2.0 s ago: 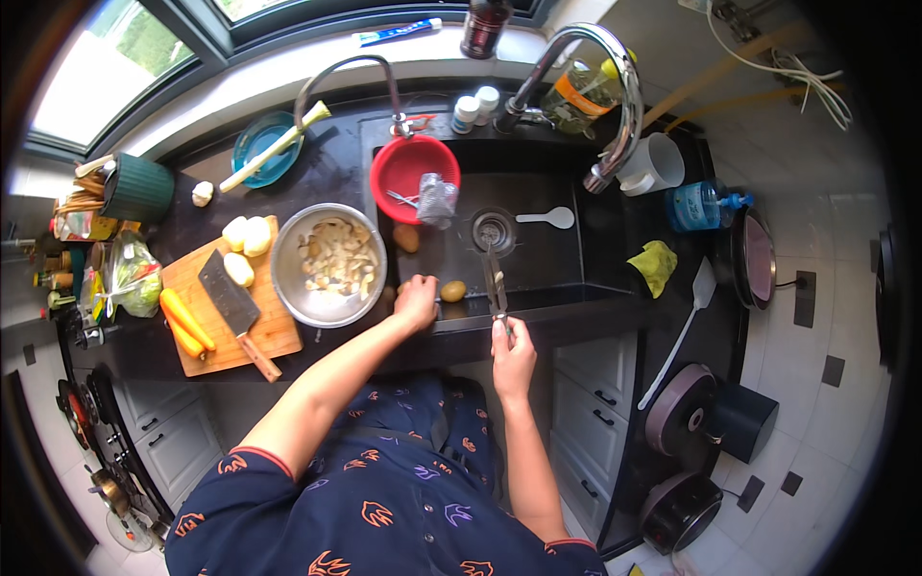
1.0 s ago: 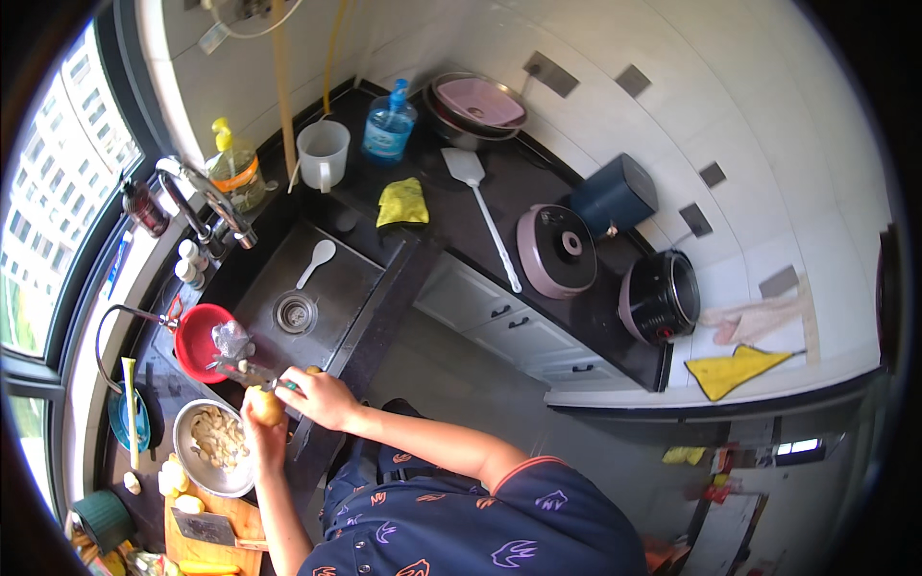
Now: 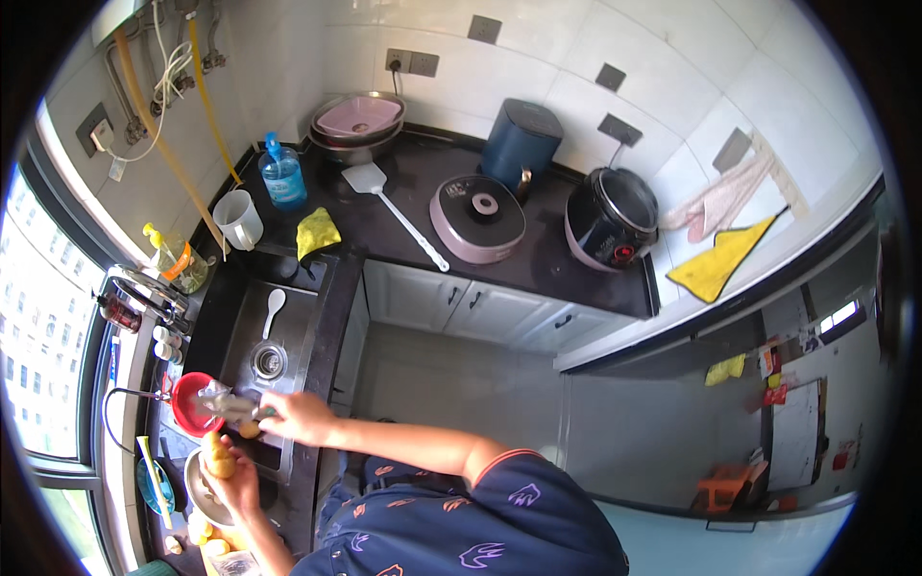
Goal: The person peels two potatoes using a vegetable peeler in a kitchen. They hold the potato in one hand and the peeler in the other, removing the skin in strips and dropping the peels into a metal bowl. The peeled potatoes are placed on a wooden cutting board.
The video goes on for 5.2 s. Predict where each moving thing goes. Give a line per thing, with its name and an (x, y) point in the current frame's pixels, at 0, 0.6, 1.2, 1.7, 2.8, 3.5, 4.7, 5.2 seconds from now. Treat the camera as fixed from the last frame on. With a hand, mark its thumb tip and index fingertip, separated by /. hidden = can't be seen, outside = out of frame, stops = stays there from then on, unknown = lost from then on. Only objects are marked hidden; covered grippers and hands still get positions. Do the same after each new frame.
large oval potato: (217, 455) (357, 396) (500, 309) (495, 294) (308, 492) (238, 503) (233, 524) (236, 525)
metal vegetable peeler: (238, 408) (515, 337) (582, 297) (575, 277) (316, 439) (237, 513) (227, 477) (228, 481)
left hand: (201, 455)/(213, 435) (340, 385)/(363, 381) (488, 295)/(504, 298) (483, 282)/(496, 284) (290, 501)/(296, 477) (235, 518)/(228, 500) (222, 533)/(227, 513) (220, 530)/(221, 513)
right hand: (263, 424)/(266, 406) (516, 361)/(522, 364) (587, 312)/(590, 313) (582, 288)/(586, 293) (339, 451)/(345, 441) (244, 497)/(234, 491) (236, 472)/(241, 461) (235, 474)/(241, 464)

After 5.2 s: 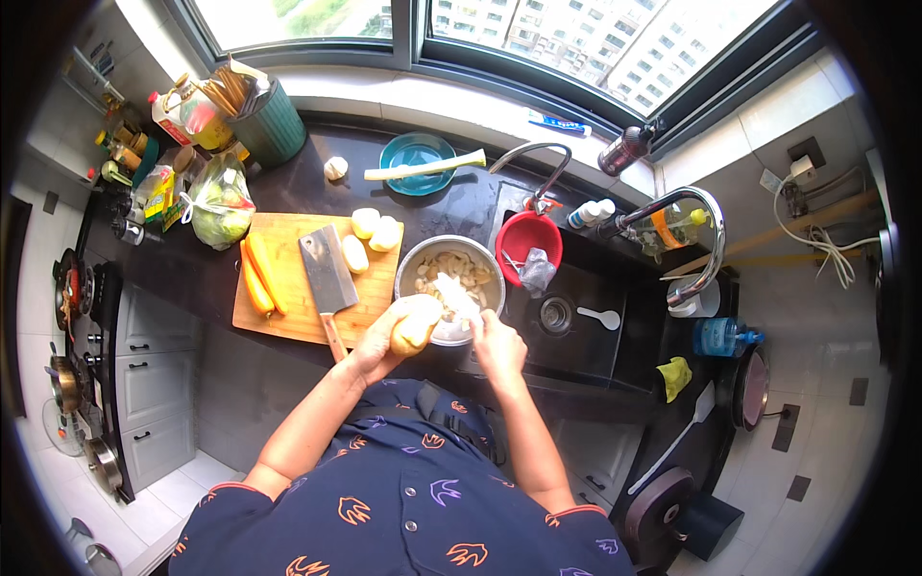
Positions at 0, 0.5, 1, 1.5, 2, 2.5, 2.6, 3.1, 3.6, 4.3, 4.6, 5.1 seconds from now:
large oval potato: (415, 324) (408, 306) (413, 311) (409, 311) (422, 319) (426, 319) (423, 319) (414, 306) stops
metal vegetable peeler: (460, 301) (411, 314) (426, 311) (465, 307) (452, 290) (444, 289) (459, 287) (408, 313) (451, 288) (467, 300) (411, 312) (445, 296)
left hand: (406, 300)/(424, 296) (393, 295)/(412, 295) (398, 294)/(413, 292) (395, 297)/(419, 299) (422, 309)/(422, 296) (425, 307)/(420, 296) (420, 306)/(416, 297) (398, 296)/(420, 301) (399, 295)/(425, 300) (394, 291)/(424, 297) stops
right hand: (474, 319)/(484, 324) (433, 341)/(442, 339) (446, 337)/(456, 335) (479, 330)/(487, 333) (440, 315)/(463, 301) (433, 319)/(456, 311) (451, 309)/(470, 307) (431, 338)/(439, 331) (470, 319)/(476, 324) (481, 325)/(487, 331) (431, 340)/(442, 338) (463, 327)/(471, 330)

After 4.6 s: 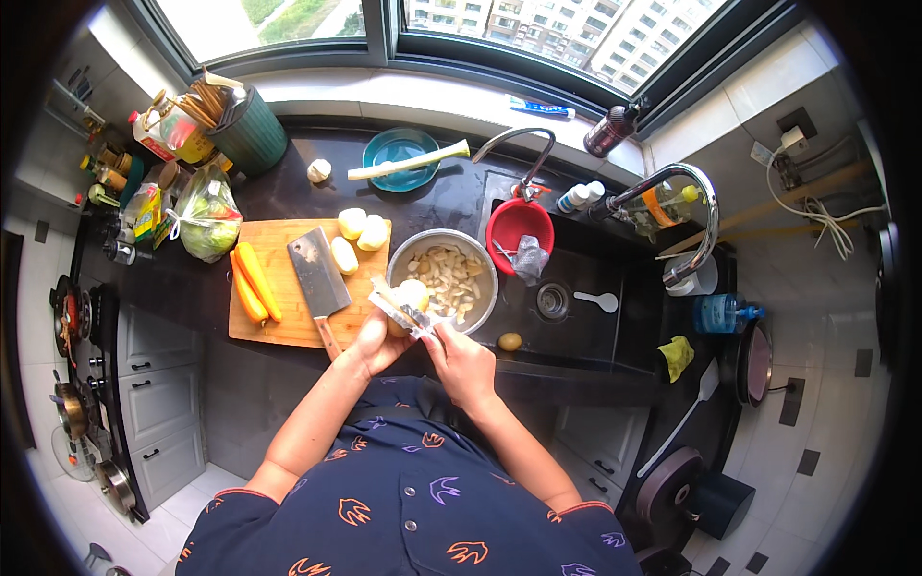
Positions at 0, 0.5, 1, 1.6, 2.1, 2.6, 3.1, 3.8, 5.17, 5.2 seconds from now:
metal vegetable peeler: (403, 310) (438, 291) (470, 279) (439, 283) (395, 309) (449, 285) (448, 290) (424, 285) (434, 281) (443, 285)
left hand: (388, 289)/(414, 290) (386, 287)/(414, 287) (400, 296)/(423, 300) (393, 297)/(417, 298) (384, 288)/(412, 289) (387, 289)/(417, 297) (394, 293)/(422, 302) stops
right hand: (426, 337)/(437, 334) (457, 322)/(466, 324) (463, 300)/(482, 290) (456, 304)/(467, 307) (421, 333)/(430, 329) (467, 313)/(474, 316) (464, 305)/(476, 308) (446, 313)/(457, 317) (456, 312)/(466, 316) (462, 308)/(473, 313)

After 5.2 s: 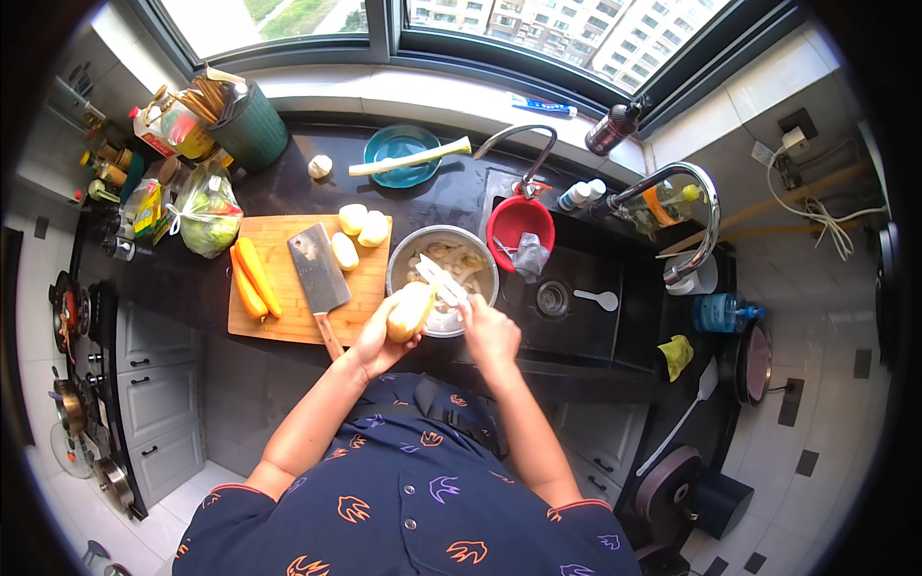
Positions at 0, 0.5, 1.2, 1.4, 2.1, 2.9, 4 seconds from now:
metal vegetable peeler: (442, 282) (400, 306) (415, 291) (401, 307) (424, 285) (439, 263) (430, 295)
left hand: (396, 293)/(421, 301) (386, 284)/(414, 283) (387, 288)/(416, 286) (393, 289)/(417, 284) (390, 292)/(414, 287) (402, 299)/(411, 283) (419, 335)/(416, 298)
right hand: (461, 305)/(472, 310) (424, 331)/(438, 328) (444, 321)/(453, 321) (429, 333)/(441, 328) (449, 319)/(459, 317) (434, 295)/(455, 279) (453, 314)/(462, 313)

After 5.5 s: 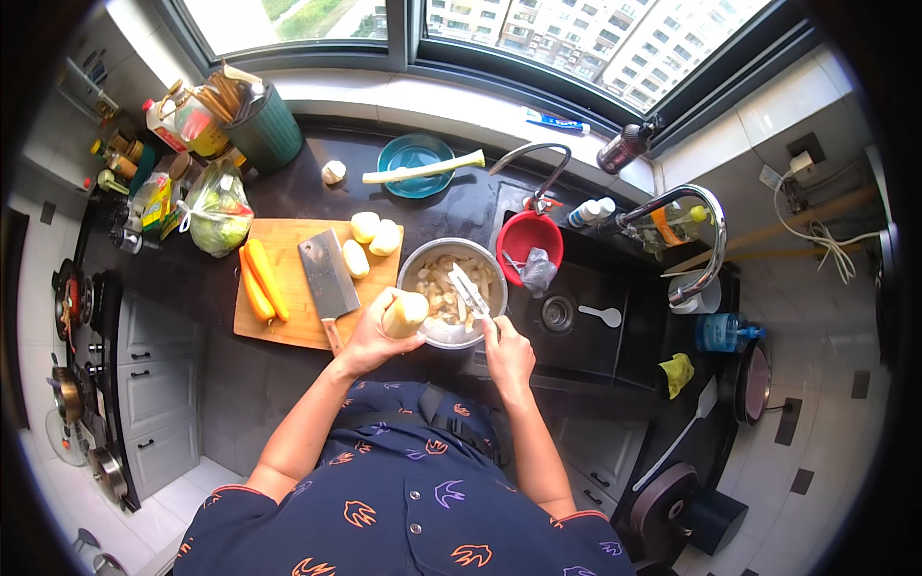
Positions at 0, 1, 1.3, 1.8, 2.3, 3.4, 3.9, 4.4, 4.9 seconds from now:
metal vegetable peeler: (471, 294) (468, 313) (418, 319) (430, 310) (455, 296) (468, 299) (448, 307) (427, 303) (455, 289)
left hand: (427, 342)/(417, 307) (421, 339)/(412, 308) (420, 338)/(411, 314) (418, 329)/(402, 303) (411, 319)/(397, 300) (421, 328)/(397, 302) (425, 328)/(401, 303) (433, 335)/(424, 295) (421, 328)/(416, 296)
right hand: (484, 320)/(491, 329) (485, 332)/(496, 337) (443, 341)/(455, 338) (455, 337)/(466, 339) (477, 326)/(482, 328) (484, 331)/(485, 332) (467, 329)/(474, 330) (447, 336)/(456, 322) (474, 326)/(478, 322)

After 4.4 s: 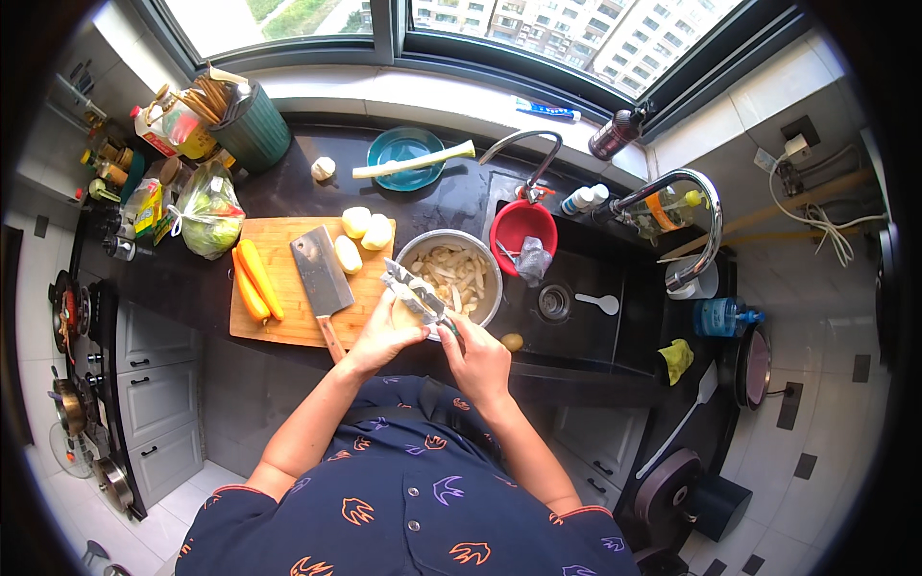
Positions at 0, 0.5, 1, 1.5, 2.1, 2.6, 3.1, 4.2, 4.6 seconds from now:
large oval potato: (408, 310) (401, 305) (394, 304) (400, 312) (398, 313) (397, 307) (402, 307) (433, 314) (415, 317)
metal vegetable peeler: (421, 297) (449, 282) (455, 298) (439, 286) (424, 292) (436, 284) (448, 282) (477, 286) (466, 285)
left hand: (428, 330)/(417, 289) (416, 322)/(410, 291) (403, 315)/(402, 285) (396, 311)/(413, 295) (402, 317)/(409, 293) (399, 309)/(407, 290) (394, 305)/(411, 292) (423, 340)/(415, 297) (394, 293)/(430, 300)
right hand: (443, 329)/(451, 315) (469, 319)/(473, 315) (470, 321)/(474, 321) (455, 324)/(462, 320) (444, 329)/(448, 320) (458, 324)/(461, 319) (466, 318)/(469, 313) (447, 321)/(458, 317) (462, 321)/(473, 318)

